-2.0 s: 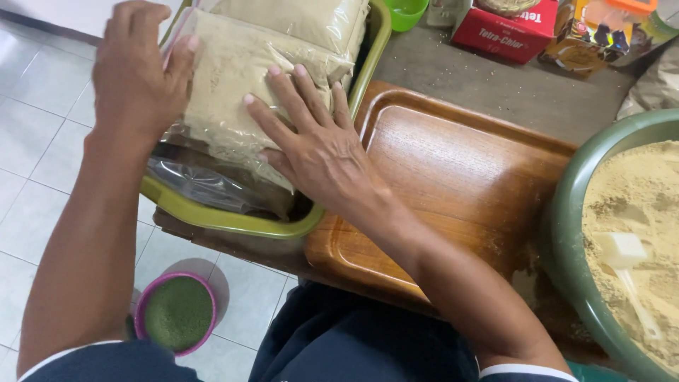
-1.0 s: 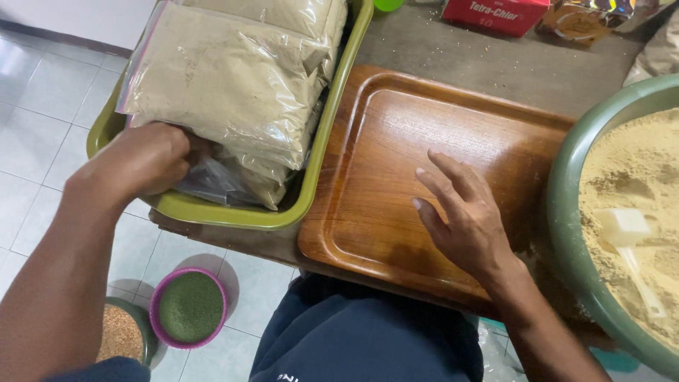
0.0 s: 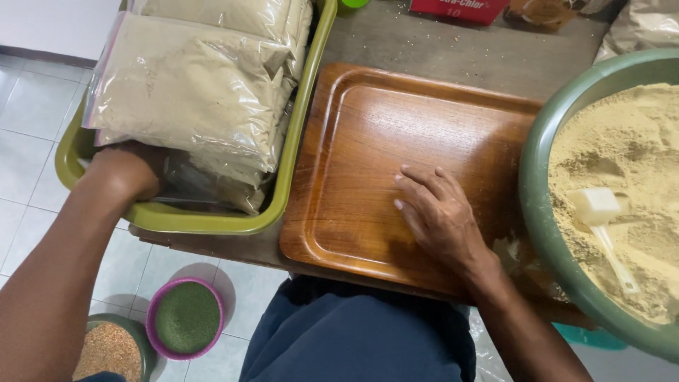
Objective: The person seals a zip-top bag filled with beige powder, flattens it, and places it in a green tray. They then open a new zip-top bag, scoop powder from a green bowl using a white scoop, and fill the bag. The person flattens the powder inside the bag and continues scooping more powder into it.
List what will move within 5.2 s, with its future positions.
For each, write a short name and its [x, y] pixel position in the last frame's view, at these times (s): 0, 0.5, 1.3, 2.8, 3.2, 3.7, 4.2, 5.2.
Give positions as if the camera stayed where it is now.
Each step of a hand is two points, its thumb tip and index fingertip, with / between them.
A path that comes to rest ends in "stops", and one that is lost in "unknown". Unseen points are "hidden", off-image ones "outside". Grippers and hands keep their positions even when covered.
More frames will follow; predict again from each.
clear zip-top bag with pink seal: [182, 183] [166, 165] [171, 192] [434, 145] [430, 125] [423, 119] [401, 126] [397, 129]
left hand: [150, 183]/[155, 168] [134, 163]/[122, 180] [156, 197]/[149, 155] [402, 82]/[380, 44] [481, 147]/[466, 129] [454, 121]/[456, 128] [451, 132]/[452, 131] [452, 134]/[448, 133]
right hand: [401, 202]/[397, 182] [395, 203]/[390, 183] [398, 206]/[394, 193] [479, 135]/[480, 138] [510, 135]/[477, 117] [460, 143]/[461, 130] [450, 140]/[456, 126] [449, 145]/[444, 139]

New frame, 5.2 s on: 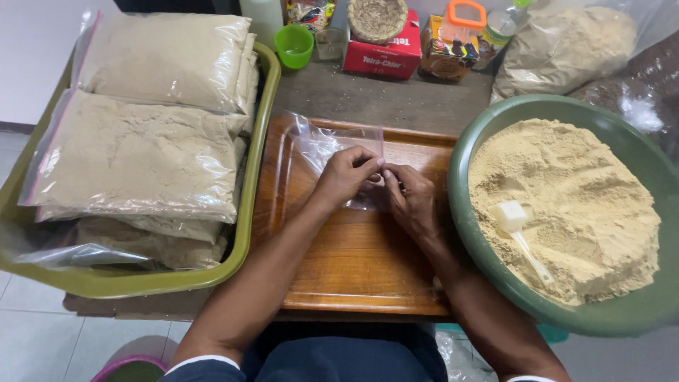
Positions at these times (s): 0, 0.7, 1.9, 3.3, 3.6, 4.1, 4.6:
clear zip-top bag with pink seal: [339, 159] [340, 157] [347, 161] [342, 161] [343, 162] [350, 161] [342, 174]
left hand: [385, 160]/[383, 161] [382, 165]/[382, 164] [383, 177]/[384, 176] [382, 175]/[382, 177] [380, 173]/[382, 177] [384, 173]/[386, 177] [379, 177]/[376, 183]

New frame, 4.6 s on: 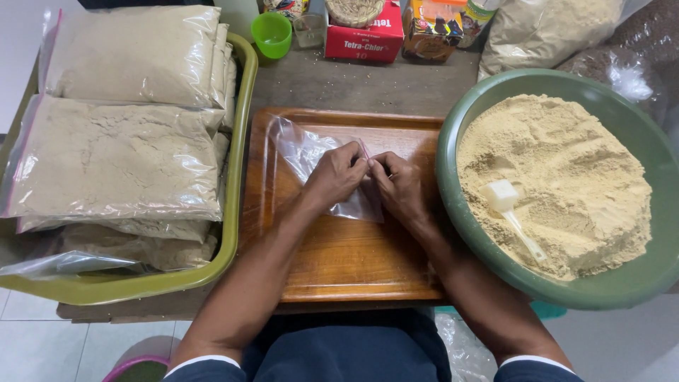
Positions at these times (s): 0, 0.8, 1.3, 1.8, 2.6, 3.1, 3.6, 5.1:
clear zip-top bag with pink seal: [329, 166] [325, 155] [323, 155] [321, 154] [315, 169] [315, 182] [309, 185] [306, 178]
left hand: [366, 167]/[364, 173] [353, 161]/[348, 171] [360, 162]/[349, 174] [356, 161]/[345, 172] [351, 145]/[349, 150] [343, 135]/[346, 144] [335, 133]/[338, 142] [325, 125]/[324, 125]
right hand: [371, 160]/[368, 163] [371, 166]/[371, 169] [368, 168]/[359, 155] [370, 168]/[360, 146] [360, 178]/[356, 172] [360, 173]/[355, 168] [348, 186]/[346, 179] [347, 207]/[347, 199]

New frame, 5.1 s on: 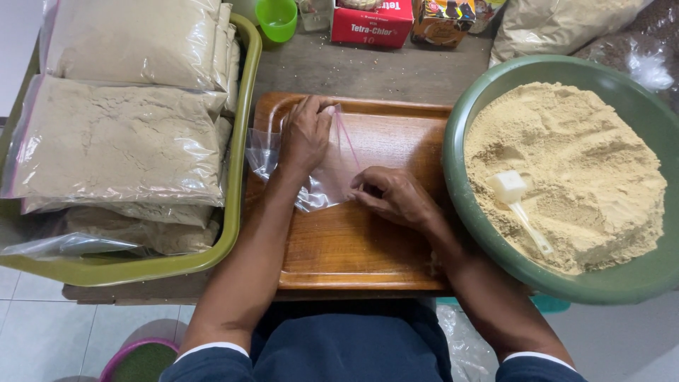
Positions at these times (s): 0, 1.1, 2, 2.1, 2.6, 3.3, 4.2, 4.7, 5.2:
clear zip-top bag with pink seal: [310, 164] [345, 115] [347, 136] [350, 134] [345, 151] [326, 166] [351, 206] [357, 205] [350, 189]
left hand: [330, 110]/[329, 110] [344, 149]/[339, 150] [394, 187]/[391, 172] [392, 168]/[384, 155] [315, 114]/[313, 132] [352, 226]/[375, 150] [361, 252]/[399, 185] [359, 202]/[336, 163] [281, 176]/[285, 177]
right hand: [352, 195]/[351, 187] [362, 179]/[364, 179] [361, 173]/[374, 154] [356, 178]/[373, 142] [376, 180]/[371, 129] [349, 197]/[357, 185] [329, 200]/[320, 175] [327, 207]/[314, 175] [343, 197]/[338, 143]

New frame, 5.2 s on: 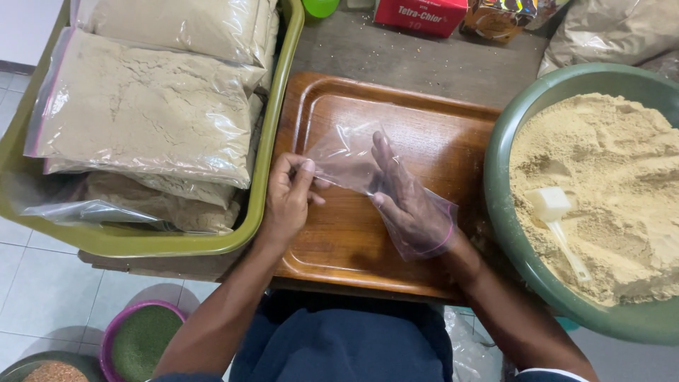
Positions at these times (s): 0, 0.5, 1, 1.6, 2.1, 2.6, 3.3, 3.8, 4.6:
clear zip-top bag with pink seal: [382, 186] [385, 197] [372, 208] [375, 199] [436, 191] [433, 181] [410, 185] [416, 179] [411, 188]
left hand: [309, 163]/[313, 164] [323, 169]/[304, 151] [373, 261]/[427, 198] [374, 258]/[410, 165] [431, 233]/[451, 151] [440, 214]/[451, 138] [432, 216]/[425, 176] [433, 219]/[425, 177] [418, 213]/[425, 193]
right hand: [375, 195]/[378, 136] [351, 196]/[339, 169] [393, 241]/[383, 214] [394, 254]/[402, 211] [432, 229]/[421, 222] [469, 268]/[464, 253] [426, 218]/[426, 206] [407, 211]/[438, 167] [418, 220]/[419, 215]

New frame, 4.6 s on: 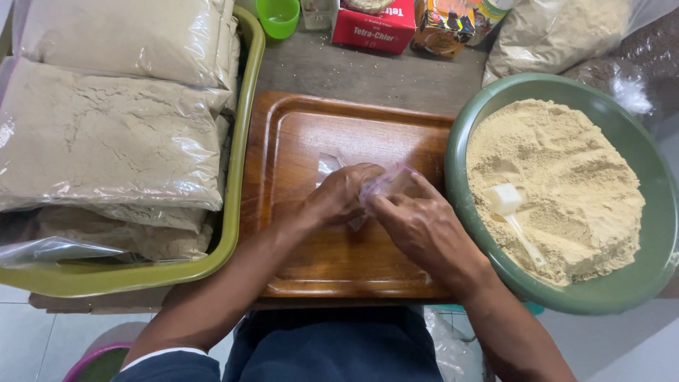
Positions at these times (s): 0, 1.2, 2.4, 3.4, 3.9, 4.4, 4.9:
clear zip-top bag with pink seal: [368, 186] [365, 194] [382, 203] [394, 197] [394, 205] [399, 205] [401, 205]
white plastic scoop: [511, 215] [511, 215] [511, 215] [509, 199] [541, 181] [514, 193] [521, 192]
left hand: [378, 211]/[383, 191] [382, 245]/[399, 170] [406, 210]/[419, 171] [414, 191]/[413, 189] [418, 203]/[417, 178] [424, 213]/[429, 176] [425, 214]/[426, 177]
right hand: [374, 214]/[375, 209] [373, 220]/[365, 219] [402, 218]/[399, 182] [528, 228]/[538, 217] [572, 202]/[575, 204] [545, 209]/[535, 217] [563, 200]/[556, 220]

